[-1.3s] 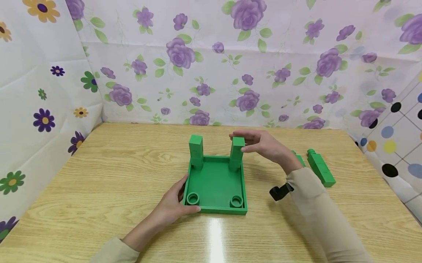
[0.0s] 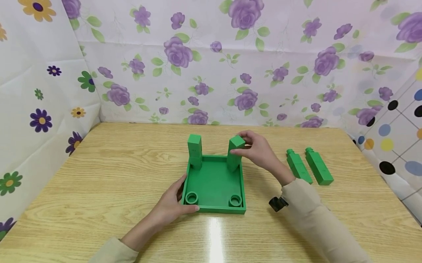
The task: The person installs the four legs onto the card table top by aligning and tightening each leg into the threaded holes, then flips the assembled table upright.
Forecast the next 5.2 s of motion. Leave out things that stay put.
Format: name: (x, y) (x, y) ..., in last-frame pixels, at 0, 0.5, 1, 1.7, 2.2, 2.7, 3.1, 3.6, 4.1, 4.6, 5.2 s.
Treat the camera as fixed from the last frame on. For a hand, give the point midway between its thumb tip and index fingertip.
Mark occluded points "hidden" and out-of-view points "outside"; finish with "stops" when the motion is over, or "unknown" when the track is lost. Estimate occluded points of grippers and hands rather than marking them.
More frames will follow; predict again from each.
green table leg: (299, 167) (299, 167) (299, 167) (299, 167) (299, 167) (299, 167) (299, 167) (299, 167) (299, 167) (298, 164) (296, 159)
right hand: (230, 144) (230, 145) (228, 144) (232, 142) (231, 143) (230, 142) (236, 142) (278, 153) (295, 167) (297, 174) (297, 165)

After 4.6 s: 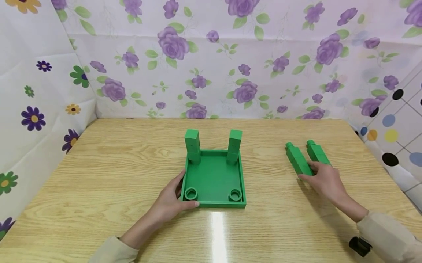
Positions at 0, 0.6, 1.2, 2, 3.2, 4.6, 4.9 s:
green table leg: (299, 161) (296, 156) (284, 151) (247, 150) (191, 178) (187, 183) (186, 183)
right hand: (298, 168) (298, 159) (290, 150) (259, 136) (183, 164) (182, 171) (181, 174)

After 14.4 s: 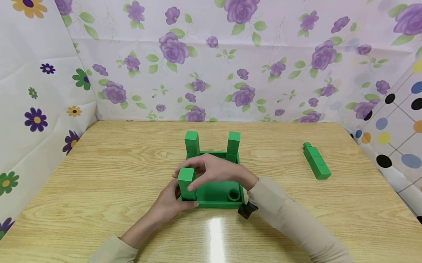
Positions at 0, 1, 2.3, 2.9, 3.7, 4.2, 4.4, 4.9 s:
green table leg: (317, 161) (317, 161) (317, 161) (317, 161) (315, 161) (312, 162) (311, 157) (299, 153)
right hand: (180, 180) (181, 178) (194, 171) (302, 142) (314, 164) (313, 165) (312, 161) (305, 152)

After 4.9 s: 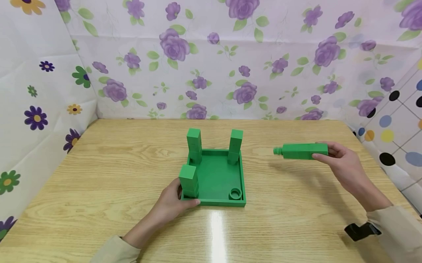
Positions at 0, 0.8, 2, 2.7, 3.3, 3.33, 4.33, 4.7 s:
green table leg: (302, 151) (283, 159) (239, 181) stops
right hand: (308, 150) (282, 147) (232, 171) (235, 173) (233, 179) stops

